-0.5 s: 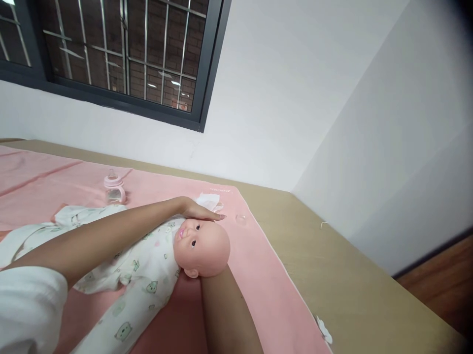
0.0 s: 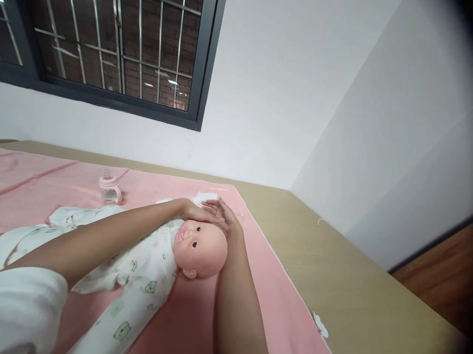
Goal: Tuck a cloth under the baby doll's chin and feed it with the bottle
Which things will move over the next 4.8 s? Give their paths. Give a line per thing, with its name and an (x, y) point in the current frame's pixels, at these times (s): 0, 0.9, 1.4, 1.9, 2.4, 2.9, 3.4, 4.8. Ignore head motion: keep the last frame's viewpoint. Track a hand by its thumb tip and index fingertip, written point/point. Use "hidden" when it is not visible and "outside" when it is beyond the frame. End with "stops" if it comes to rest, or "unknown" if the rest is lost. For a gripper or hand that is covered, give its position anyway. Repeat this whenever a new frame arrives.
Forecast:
small white cloth: (206, 199) (209, 201) (199, 204) (172, 206) (156, 221) (165, 245) (162, 242) (172, 235)
left hand: (227, 226)/(222, 233) (210, 187)/(199, 197) (189, 194)/(190, 171) (180, 206)/(174, 208) (177, 214)/(166, 216) (184, 240)/(173, 230) (182, 234)/(173, 229) (186, 225)/(193, 230)
right hand: (215, 197)/(207, 204) (220, 195)/(220, 197) (206, 194)/(200, 184) (191, 192)/(184, 181) (210, 201)/(209, 198) (209, 210)/(210, 208) stops

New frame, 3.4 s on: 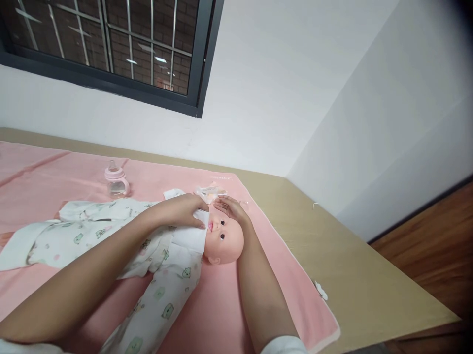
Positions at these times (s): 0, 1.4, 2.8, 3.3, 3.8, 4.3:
small white cloth: (192, 233) (199, 226) (198, 224) (196, 232) stops
left hand: (203, 224)/(194, 220) (205, 215)/(212, 219) (204, 211)/(206, 216) (201, 226)/(205, 228) (203, 229)/(197, 230) (202, 223)/(195, 223)

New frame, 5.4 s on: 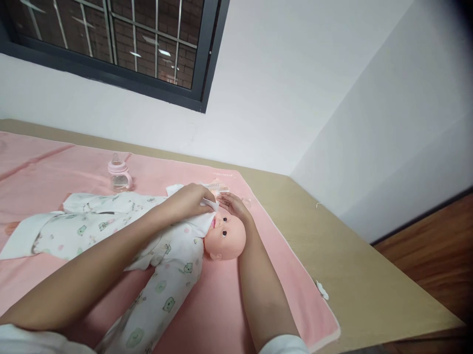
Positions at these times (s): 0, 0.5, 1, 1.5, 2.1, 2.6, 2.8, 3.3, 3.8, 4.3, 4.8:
small white cloth: (200, 221) (203, 231) (202, 225) (198, 230) (196, 230) (201, 216) (202, 217) (203, 228) (202, 222) (192, 191) (199, 188)
left hand: (210, 208)/(215, 208) (214, 222)/(215, 223) (210, 212)/(212, 215) (207, 224)/(201, 224) (207, 222)/(198, 217) (207, 212)/(206, 214) (209, 211)/(212, 213) (212, 216)/(211, 219) (211, 210)/(215, 210) (202, 181)/(202, 179) (202, 182)/(203, 184)
right hand: (221, 195)/(222, 193) (221, 195)/(222, 193) (221, 195)/(222, 193) (221, 194)/(222, 194) (221, 194)/(222, 194) (221, 194)/(222, 194) (221, 195)/(222, 194) (221, 195)/(222, 193) (221, 195)/(222, 193) (218, 182)/(213, 171) (207, 183)/(203, 178)

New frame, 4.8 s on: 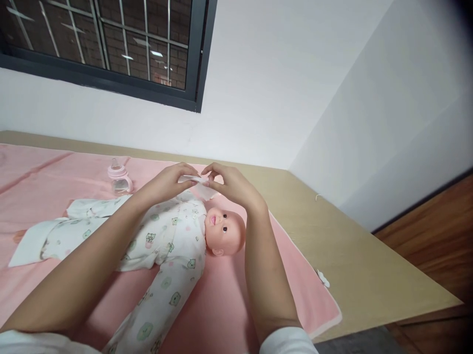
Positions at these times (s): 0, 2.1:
small white cloth: (198, 187) (214, 186)
right hand: (205, 182)/(201, 177) (226, 187)/(225, 180)

